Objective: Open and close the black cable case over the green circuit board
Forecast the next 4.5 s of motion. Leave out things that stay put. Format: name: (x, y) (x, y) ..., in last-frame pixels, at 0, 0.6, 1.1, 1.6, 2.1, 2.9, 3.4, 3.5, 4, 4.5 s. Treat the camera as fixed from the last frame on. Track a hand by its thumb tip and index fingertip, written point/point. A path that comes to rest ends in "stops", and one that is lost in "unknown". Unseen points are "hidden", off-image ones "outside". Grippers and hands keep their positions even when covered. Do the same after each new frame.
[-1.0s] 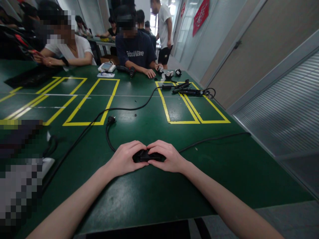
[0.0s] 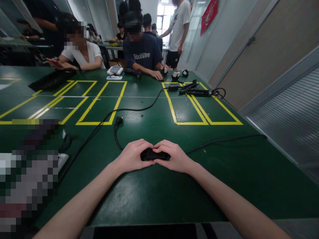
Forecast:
black plastic case lid: (154, 153) (155, 154) (156, 154) (156, 152) (157, 149) (158, 152) (157, 152) (157, 152) (163, 154) (182, 150)
black plastic case base: (154, 158) (155, 158) (156, 158) (156, 156) (157, 153) (158, 156) (157, 156) (158, 156) (163, 159) (181, 155)
left hand: (154, 160)/(154, 151) (155, 159)/(153, 151) (157, 159)/(153, 154) (157, 158)/(154, 150) (154, 155)/(156, 145) (154, 156)/(158, 148) (154, 157)/(158, 146) (155, 157)/(159, 147) (155, 159)/(162, 152) (150, 151)/(153, 142)
right hand: (154, 160)/(154, 155) (159, 158)/(154, 152) (157, 160)/(154, 154) (158, 158)/(155, 152) (159, 154)/(157, 148) (159, 156)/(156, 150) (159, 156)/(156, 152) (159, 157)/(156, 152) (159, 165)/(162, 155) (185, 158)/(188, 151)

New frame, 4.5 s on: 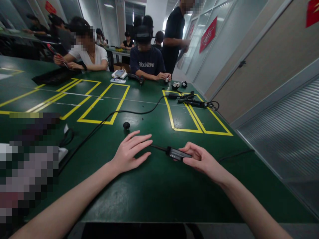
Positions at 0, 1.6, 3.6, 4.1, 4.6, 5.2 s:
black plastic case lid: (178, 153) (228, 136) (220, 136) (168, 140) (151, 162) (150, 143)
black plastic case base: (177, 157) (222, 136) (214, 138) (162, 145) (148, 169) (149, 174)
green circuit board with black power cable: hidden (229, 138) (222, 139) (170, 143) (151, 167) (150, 161)
left hand: (149, 152)/(153, 144) (152, 159)/(155, 160) (151, 158)/(153, 160) (152, 158)/(156, 156) (153, 176)/(159, 155) (153, 173)/(159, 146)
right hand: (181, 160)/(183, 155) (219, 136)/(230, 138) (216, 138)/(219, 138) (168, 145)/(166, 139) (153, 171)/(147, 164) (152, 162)/(150, 154)

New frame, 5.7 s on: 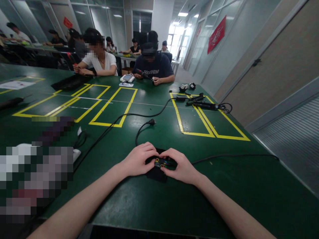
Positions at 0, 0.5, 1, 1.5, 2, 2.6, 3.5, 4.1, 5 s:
black plastic case lid: (159, 151) (159, 151) (151, 150) (155, 147) stops
green circuit board with black power cable: (161, 163) (159, 160) (157, 160) (158, 157) (159, 168) (158, 170) (156, 170) (158, 163) (157, 161)
left hand: (154, 161)/(159, 160) (153, 158)/(156, 156) (149, 148)/(141, 154) (148, 146)/(148, 146) (149, 145)/(136, 156) (150, 150)/(140, 159) (155, 156)/(145, 164) (149, 152)/(144, 158) (148, 148)/(140, 155)
right hand: (163, 168)/(159, 160) (163, 162)/(157, 155) (165, 161)/(166, 162) (166, 156)/(164, 159) (166, 160)/(169, 168) (166, 159)/(168, 168) (163, 160)/(170, 168) (166, 152)/(170, 160) (163, 154)/(167, 159)

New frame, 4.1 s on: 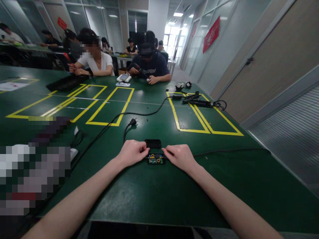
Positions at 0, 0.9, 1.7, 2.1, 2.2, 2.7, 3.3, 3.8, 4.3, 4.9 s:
black plastic case lid: (153, 143) (153, 143) (154, 147) (156, 149) (157, 149) (157, 149) (157, 150) (157, 151) (157, 157) (157, 158)
left hand: (147, 149)/(142, 155) (146, 146)/(138, 153) (145, 145)/(143, 149) (149, 149)/(145, 151) (150, 150)/(146, 151) (149, 150)/(150, 145) (149, 152)/(149, 150) (142, 151)/(150, 145) (145, 147)/(150, 146) (153, 161)/(151, 153)
right hand: (163, 149)/(168, 156) (161, 150)/(165, 155) (163, 151)/(165, 153) (163, 151)/(165, 150) (163, 151)/(165, 149) (163, 153)/(164, 149) (164, 155)/(163, 149) (167, 155)/(162, 150) (167, 153)/(163, 148) (162, 161)/(160, 155)

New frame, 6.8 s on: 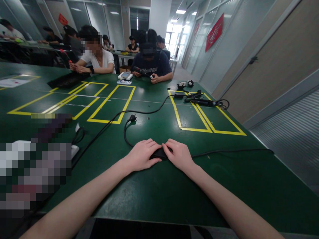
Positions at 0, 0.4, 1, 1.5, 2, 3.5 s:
black plastic case lid: (159, 153) (159, 146) (156, 145) (156, 147) (158, 148) (160, 150)
black plastic case base: (160, 157) (159, 151) (156, 149) (156, 151) (158, 152) (160, 154)
left hand: (161, 160)/(160, 151) (160, 151)/(157, 145) (153, 149)/(154, 143) (154, 150)/(157, 144) (153, 151)/(158, 145) (156, 151)/(162, 146)
right hand: (162, 145)/(164, 152) (161, 153)/(156, 144) (160, 151)/(158, 145) (161, 150)/(156, 145) (161, 151)/(158, 147) (160, 154)/(159, 146)

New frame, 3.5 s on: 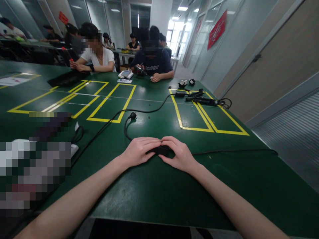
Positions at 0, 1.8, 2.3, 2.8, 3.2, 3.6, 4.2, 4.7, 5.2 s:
black plastic case lid: (160, 150) hidden hidden (232, 130) (231, 131) (229, 131) (227, 131) (159, 149) (159, 146)
black plastic case base: (160, 154) hidden hidden (225, 132) (223, 133) (222, 133) (217, 132) (154, 169) (154, 165)
green circuit board with black power cable: hidden hidden hidden (228, 131) (226, 133) (226, 133) (225, 132) (159, 157) (160, 152)
left hand: (156, 151)/(162, 146) (159, 157)/(160, 150) (160, 159)/(159, 150) (160, 159)/(160, 150) (160, 158)/(159, 151) (160, 158)/(159, 151) (159, 157)/(158, 152) (160, 161)/(158, 152) (158, 164)/(158, 148)

